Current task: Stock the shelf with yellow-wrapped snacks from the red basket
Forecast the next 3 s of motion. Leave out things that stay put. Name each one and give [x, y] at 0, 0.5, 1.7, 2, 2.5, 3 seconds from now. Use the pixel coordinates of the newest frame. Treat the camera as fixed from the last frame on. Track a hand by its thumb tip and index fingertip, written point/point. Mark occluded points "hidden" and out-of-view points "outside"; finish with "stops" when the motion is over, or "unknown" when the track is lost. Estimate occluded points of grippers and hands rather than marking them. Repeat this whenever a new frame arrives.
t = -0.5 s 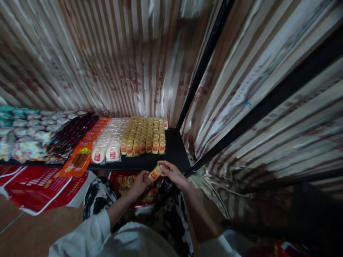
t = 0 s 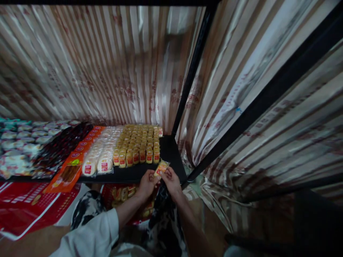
yellow-wrapped snack cake: [161, 170] [169, 146] [162, 133] stops
left hand: [161, 176]/[157, 175] [163, 156]/[165, 148] [164, 145]/[163, 138] [164, 145]/[163, 137] [164, 145]/[163, 137] [166, 149]/[167, 138]

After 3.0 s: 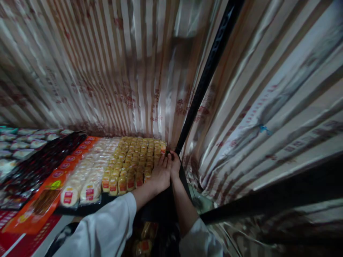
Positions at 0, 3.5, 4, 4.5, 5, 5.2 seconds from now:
yellow-wrapped snack cake: hidden hidden [127, 233] [149, 213] [169, 172] [170, 160]
right hand: [170, 155]/[170, 152] [122, 242]/[121, 234] [128, 240]/[132, 227] unknown

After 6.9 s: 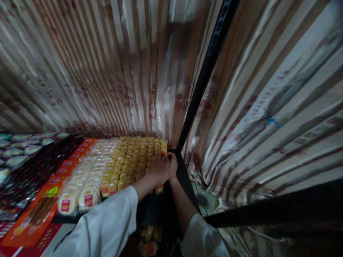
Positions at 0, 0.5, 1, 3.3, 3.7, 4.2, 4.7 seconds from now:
yellow-wrapped snack cake: hidden hidden hidden hidden [116, 250] [145, 223] [170, 180]
left hand: [168, 168]/[169, 161] [169, 170]/[171, 165] [170, 216]/[178, 199] [107, 253]/[115, 236] [115, 250]/[118, 232] [146, 223]/[148, 209] [167, 183]/[169, 169]
right hand: [167, 159]/[166, 155] [168, 159]/[168, 153] [172, 182]/[172, 175] unknown

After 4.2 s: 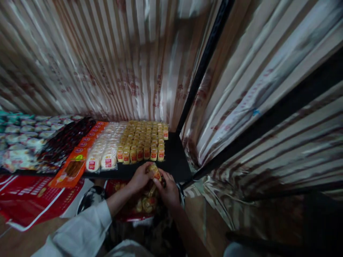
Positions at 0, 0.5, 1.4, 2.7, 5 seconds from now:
yellow-wrapped snack cake: [154, 171] [171, 149] [168, 137] stops
left hand: [155, 172]/[156, 166] [170, 150]/[171, 142] [170, 145]/[171, 141] [176, 153]/[179, 148] [134, 191]/[130, 193]
right hand: [157, 179]/[158, 169] [173, 153]/[173, 150] [170, 141]/[169, 138] [176, 148]/[174, 143] [134, 193]/[133, 192]

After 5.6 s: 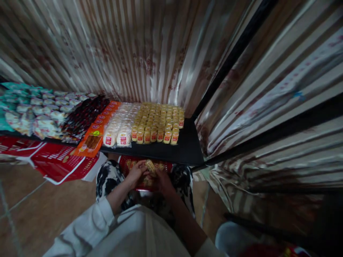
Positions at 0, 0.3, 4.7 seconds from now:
yellow-wrapped snack cake: [150, 166] [154, 165] [182, 125]

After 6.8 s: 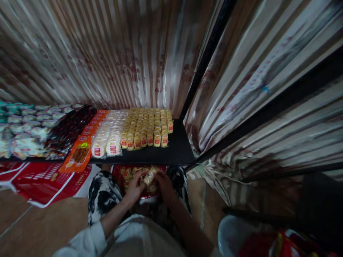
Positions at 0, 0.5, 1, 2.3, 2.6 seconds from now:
yellow-wrapped snack cake: [150, 176] [160, 167] [168, 162] [175, 134] [172, 130]
left hand: [145, 184]/[148, 172] [158, 176]/[158, 168] [163, 166]/[165, 165] [173, 145]/[175, 141] [171, 149]/[174, 145]
right hand: [153, 173]/[154, 172] [166, 165]/[164, 163] [172, 162]/[172, 158] [174, 137]/[177, 133] [172, 134]/[174, 131]

